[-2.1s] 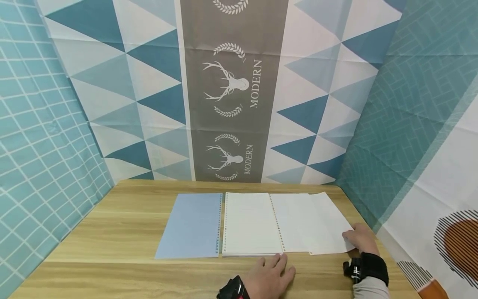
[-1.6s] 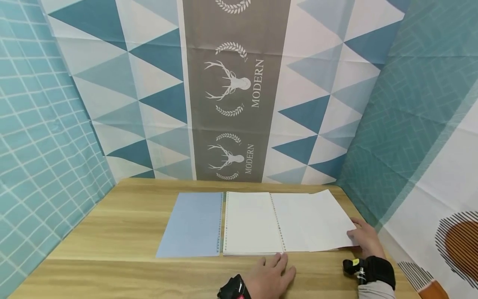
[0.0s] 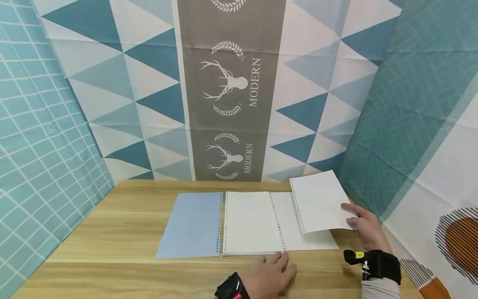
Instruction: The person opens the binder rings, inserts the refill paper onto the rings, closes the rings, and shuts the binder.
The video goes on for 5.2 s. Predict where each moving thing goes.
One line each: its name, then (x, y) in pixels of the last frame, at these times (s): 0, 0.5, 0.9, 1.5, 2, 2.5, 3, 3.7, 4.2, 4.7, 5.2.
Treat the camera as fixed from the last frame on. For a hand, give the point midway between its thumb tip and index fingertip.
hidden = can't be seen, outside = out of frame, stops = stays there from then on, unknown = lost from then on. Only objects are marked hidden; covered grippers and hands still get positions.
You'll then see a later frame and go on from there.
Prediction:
white punched refill sheet: (321, 202) (323, 195) (323, 188) (324, 182) (321, 178) (316, 177) (311, 177) (308, 178) (306, 178) stops
left hand: (292, 290) (286, 267) (275, 247) (258, 227) (249, 220) stops
right hand: (345, 215) (346, 209) (346, 203) (346, 198) (344, 196) (339, 193) (335, 192) (331, 192) (328, 192) stops

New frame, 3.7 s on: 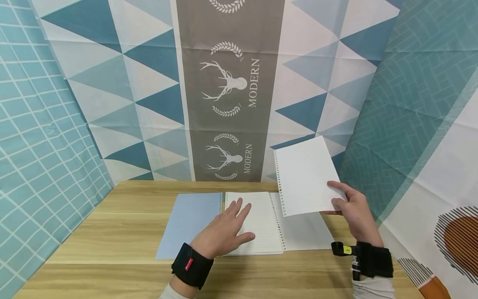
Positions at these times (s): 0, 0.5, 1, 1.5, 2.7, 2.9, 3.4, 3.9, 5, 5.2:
white punched refill sheet: (308, 178) (305, 178) (305, 178) (304, 179) (297, 182) (293, 183) (282, 186) (269, 191) (245, 212) (245, 217)
right hand: (330, 192) (328, 192) (326, 192) (324, 192) (316, 193) (313, 192) (301, 195) (284, 198) (255, 221) (257, 226)

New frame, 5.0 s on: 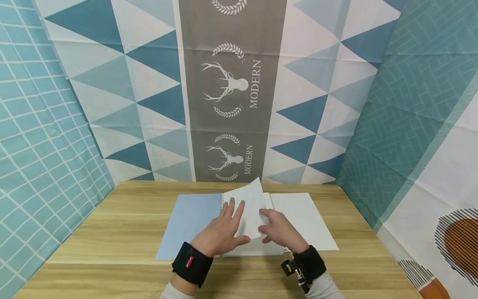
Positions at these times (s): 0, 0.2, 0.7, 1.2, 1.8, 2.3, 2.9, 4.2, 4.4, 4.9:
white punched refill sheet: (246, 213) (246, 218) (249, 221) (246, 215) (243, 213) (243, 210) (243, 216) (244, 202) (243, 207) (245, 213)
left hand: (243, 223) (241, 223) (237, 226) (236, 224) (235, 224) (232, 228) (231, 232) (225, 228) (224, 228) (223, 237)

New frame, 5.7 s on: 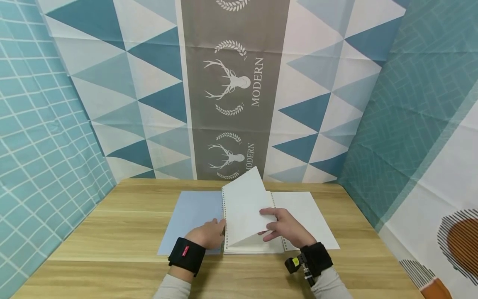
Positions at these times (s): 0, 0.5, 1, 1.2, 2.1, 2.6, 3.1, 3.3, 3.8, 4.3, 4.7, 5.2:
left hand: (220, 231) (219, 231) (219, 233) (220, 233) (220, 234) (220, 234) (223, 237) (223, 237) (223, 237) (222, 237) (222, 240) (221, 245)

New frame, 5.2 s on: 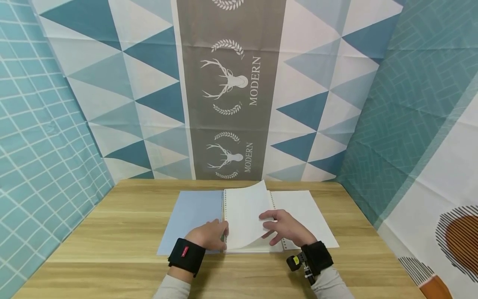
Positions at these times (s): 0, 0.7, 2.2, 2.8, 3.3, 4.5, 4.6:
right hand: (258, 224) (261, 226) (252, 237) (253, 246) (253, 245) (307, 225) (311, 225)

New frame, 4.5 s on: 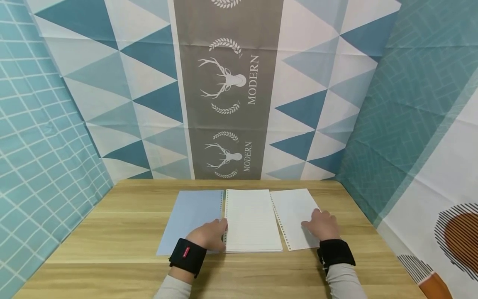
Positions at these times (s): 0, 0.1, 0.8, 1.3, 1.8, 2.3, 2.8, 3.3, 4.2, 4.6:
white punched refill sheet: (300, 218) (302, 217) (301, 218) (302, 217) (304, 201) (307, 193) (308, 182) (304, 182) (271, 184) (254, 192)
left hand: (220, 243) (221, 242) (221, 240) (221, 240) (224, 239) (232, 216) (234, 204) (233, 202) (227, 199) (250, 211)
right hand: (306, 224) (311, 224) (316, 223) (321, 222) (322, 214) (328, 203) (332, 191) (328, 188) (289, 193) (270, 199)

